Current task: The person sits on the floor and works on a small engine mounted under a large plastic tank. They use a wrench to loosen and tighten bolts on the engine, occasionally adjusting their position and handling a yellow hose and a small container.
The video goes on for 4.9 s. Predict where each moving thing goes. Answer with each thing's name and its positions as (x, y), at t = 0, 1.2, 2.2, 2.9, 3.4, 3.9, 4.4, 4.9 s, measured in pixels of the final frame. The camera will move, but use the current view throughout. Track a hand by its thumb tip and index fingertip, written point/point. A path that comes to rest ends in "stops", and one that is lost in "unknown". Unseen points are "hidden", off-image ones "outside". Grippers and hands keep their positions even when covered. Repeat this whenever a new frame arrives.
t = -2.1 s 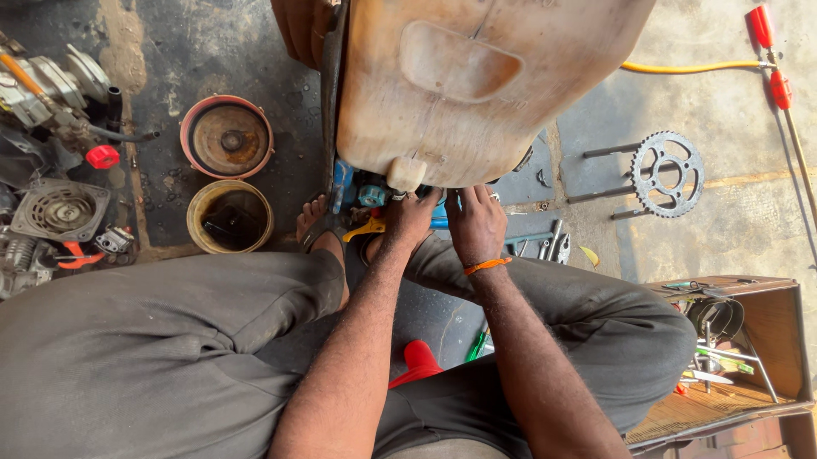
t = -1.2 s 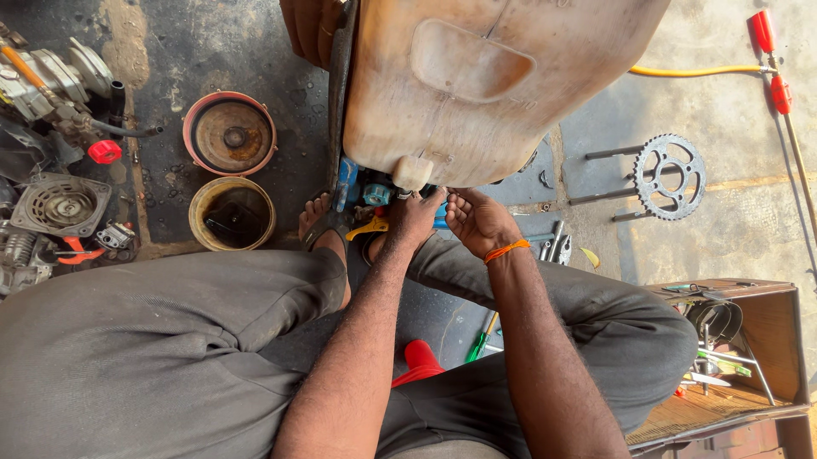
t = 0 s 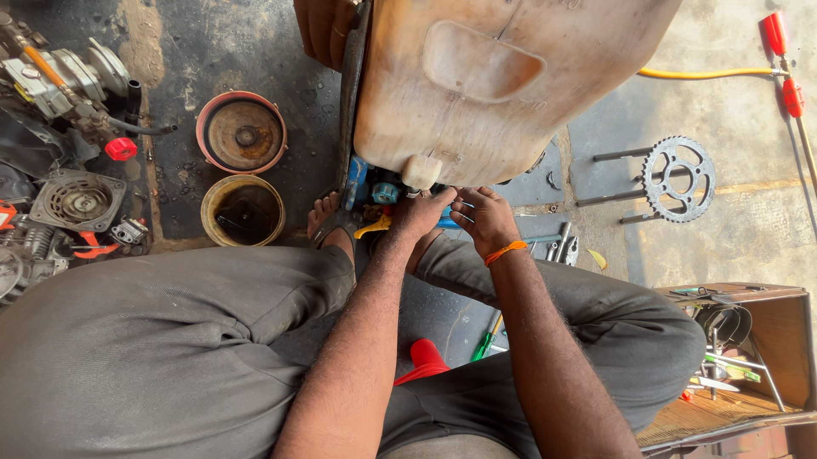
small metal wrench: (463, 212) (458, 222) hidden (454, 197) (459, 200) (445, 202) (445, 197) (446, 192)
left hand: (451, 193)/(444, 191) (452, 190)/(435, 178) (451, 194)/(437, 183) (445, 202)/(426, 178) (446, 202)/(439, 194) (447, 209)/(433, 189) (443, 199)/(441, 184) (444, 206)/(431, 182)
right hand: (462, 189)/(459, 190) (463, 188)/(455, 193) (476, 205)/(482, 201) (456, 199)/(456, 203) (472, 196)/(470, 196) (470, 179)/(457, 190) (483, 209)/(470, 220) (457, 179)/(447, 184)

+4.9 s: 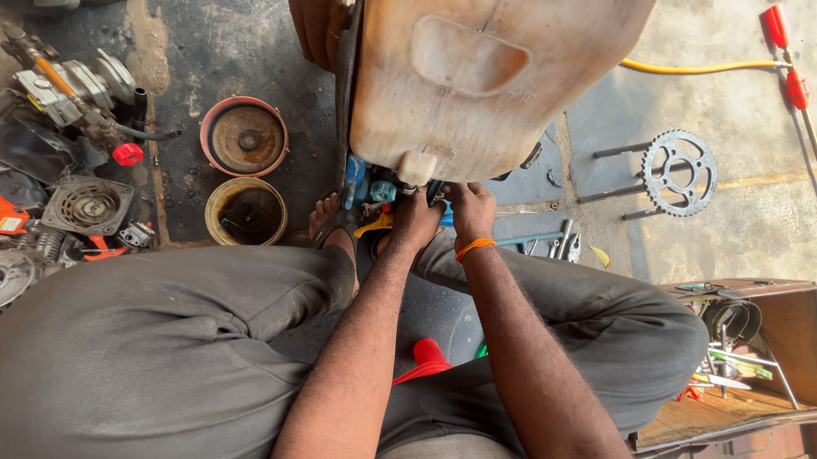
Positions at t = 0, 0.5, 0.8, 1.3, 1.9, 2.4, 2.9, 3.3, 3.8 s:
small metal wrench: (446, 190) (455, 194) (454, 194) (453, 193) (452, 192) (467, 202) (445, 193) (450, 192) hidden
left hand: (444, 204)/(431, 181) (444, 204)/(436, 187) (443, 201)/(440, 188) (443, 206)/(433, 190) (443, 206)/(438, 190) (447, 200)/(445, 189) (448, 201)/(435, 181) stops
right hand: (456, 178)/(447, 183) (468, 188)/(458, 207) (479, 210)/(472, 216) (450, 182)/(459, 187) (469, 172)/(465, 199) (474, 202)/(468, 208) (460, 180)/(454, 190) (467, 183)/(458, 196) (522, 203)/(515, 203)

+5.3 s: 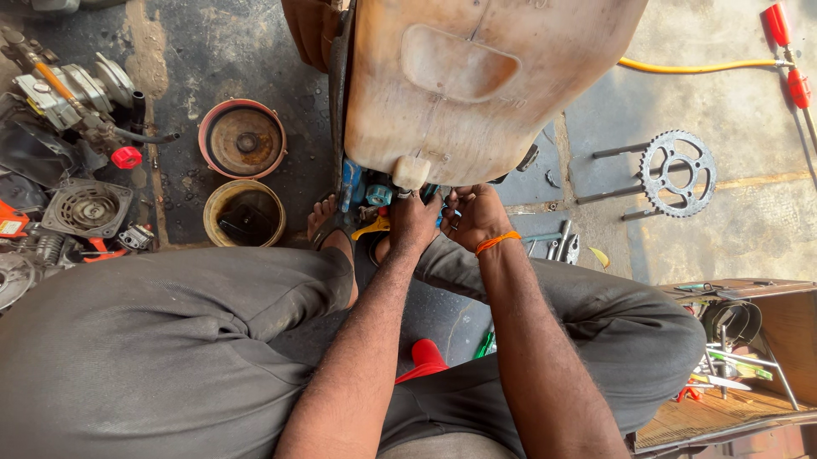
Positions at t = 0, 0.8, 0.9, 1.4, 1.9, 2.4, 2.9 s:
left hand: (441, 195)/(422, 186) (455, 183)/(430, 173) (455, 183)/(434, 178) (451, 188)/(435, 185) (457, 182)/(443, 185) (457, 186)/(426, 163) (453, 191)/(429, 172)
right hand: (461, 188)/(462, 192) (463, 188)/(453, 195) (459, 189)/(450, 197) (458, 187)/(450, 197) (462, 226)/(456, 234) (524, 220)/(522, 219) (469, 198)/(464, 193)

